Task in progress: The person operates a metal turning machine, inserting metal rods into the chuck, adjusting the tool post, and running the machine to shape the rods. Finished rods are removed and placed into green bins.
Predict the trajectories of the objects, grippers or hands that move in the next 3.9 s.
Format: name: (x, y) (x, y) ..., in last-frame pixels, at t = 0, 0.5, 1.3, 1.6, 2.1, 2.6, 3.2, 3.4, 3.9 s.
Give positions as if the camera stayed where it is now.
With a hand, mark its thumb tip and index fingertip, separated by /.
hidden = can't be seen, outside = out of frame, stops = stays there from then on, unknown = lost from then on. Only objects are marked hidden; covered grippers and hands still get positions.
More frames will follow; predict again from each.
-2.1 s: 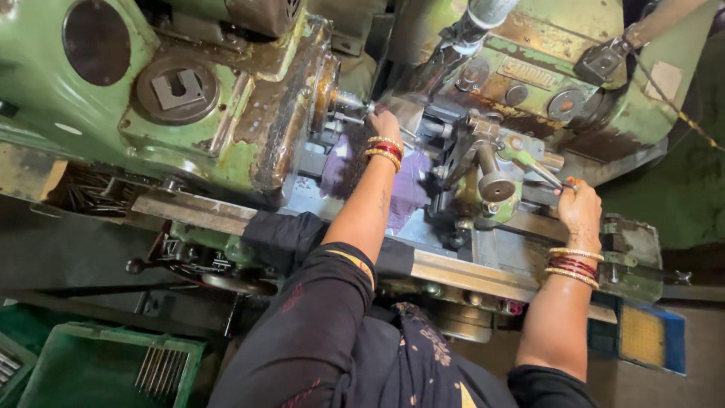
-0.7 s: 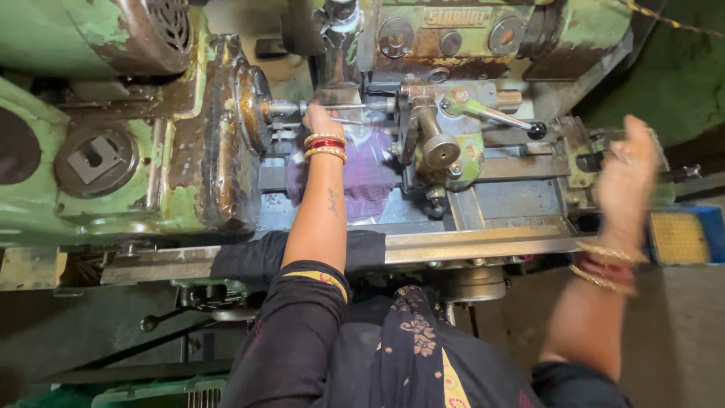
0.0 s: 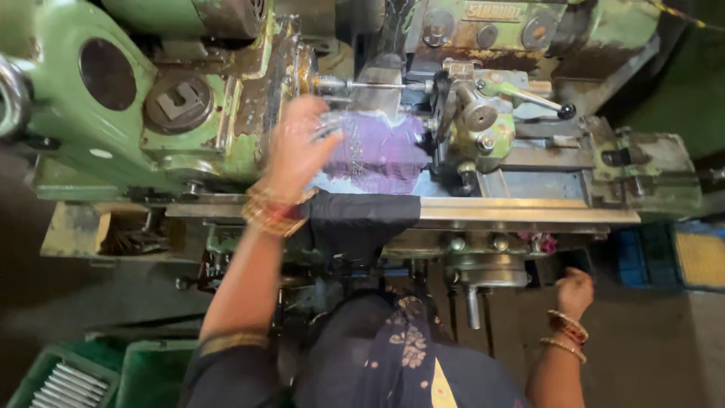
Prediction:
steel rod: (294, 217) (224, 304) (211, 334) (229, 348) (239, 353) hidden hidden hidden hidden
steel rod: hidden hidden hidden hidden hidden hidden (164, 399) (165, 398) (72, 392)
metal ring clamp (lathe dog): (328, 120) (196, 317) (247, 343) (248, 322) (367, 274) (387, 271) (382, 282) (377, 283) (326, 280)
left hand: (333, 144)/(314, 121) (200, 314)/(190, 313) (243, 339)/(238, 332) (241, 334)/(238, 327) (237, 336)/(245, 342) outside outside outside (81, 384)/(90, 381)
right hand: (564, 266)/(568, 261) (327, 303)/(328, 307) (245, 331)/(250, 342) (268, 303)/(273, 305) (377, 284)/(379, 288) (398, 281)/(400, 286) (394, 288)/(395, 293) (389, 291)/(391, 294) (331, 290)/(335, 292)

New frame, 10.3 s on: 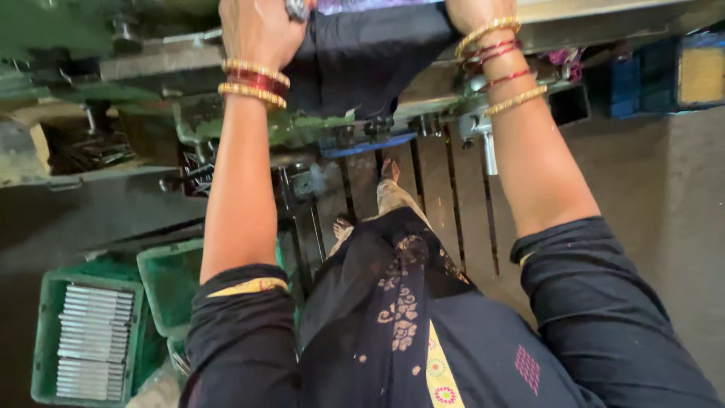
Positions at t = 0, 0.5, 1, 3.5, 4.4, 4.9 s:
steel rod: hidden hidden outside (16, 188) (261, 178) (298, 185)
metal ring clamp (lathe dog): hidden (308, 2) outside hidden hidden hidden
metal ring clamp (lathe dog): hidden hidden outside outside (281, 155) (296, 170)

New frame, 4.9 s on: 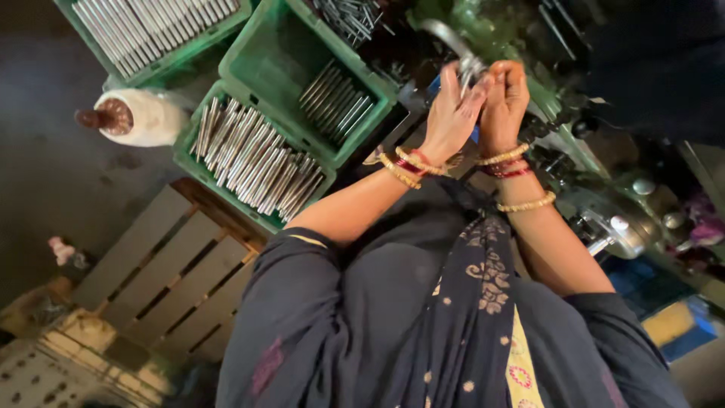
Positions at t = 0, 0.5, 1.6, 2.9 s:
steel rod: (458, 86) (376, 111) hidden hidden
metal ring clamp (lathe dog): (471, 70) (568, 91) (581, 106) (464, 42)
left hand: (480, 81)/(464, 67) (390, 98)/(386, 110) (246, 140)/(242, 128) (487, 67)/(496, 47)
right hand: (501, 66)/(495, 72) (585, 104)/(573, 110) (600, 117)/(585, 127) (479, 49)/(472, 78)

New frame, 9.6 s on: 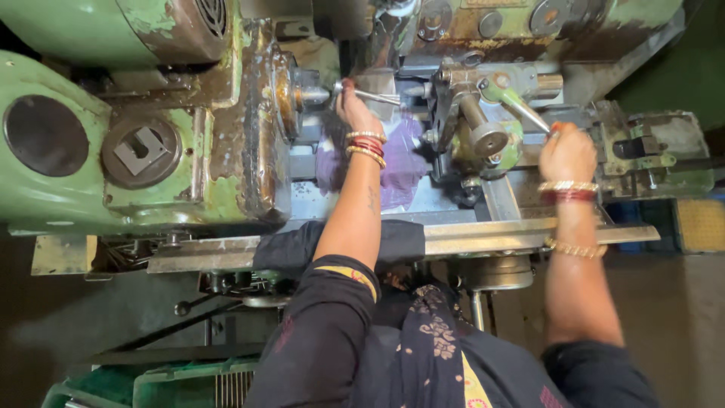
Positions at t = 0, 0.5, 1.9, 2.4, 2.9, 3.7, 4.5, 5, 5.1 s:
tailstock lever with black knob: (526, 111) (534, 107) (524, 64) hidden hidden hidden hidden hidden hidden
steel rod: (374, 99) (369, 117) hidden (227, 324) (226, 332) (225, 344) (265, 326) hidden hidden
steel rod: (374, 94) (367, 99) (341, 63) hidden hidden hidden hidden hidden hidden
metal ring clamp (lathe dog): (340, 88) hidden hidden (240, 317) (256, 343) (255, 348) (321, 237) (411, 247) (422, 241)
metal ring clamp (lathe dog): (321, 87) (333, 92) (304, 67) hidden hidden hidden hidden hidden hidden
small hex key: hidden hidden (526, 257) (268, 294) hidden hidden hidden hidden hidden
right hand: (560, 125)/(563, 127) (562, 119)/(565, 117) (528, 252)/(529, 244) (283, 293)/(283, 301) (267, 338)/(271, 350) (263, 345)/(264, 352) (336, 251)/(338, 246) (425, 262)/(426, 261) (433, 255)/(433, 255)

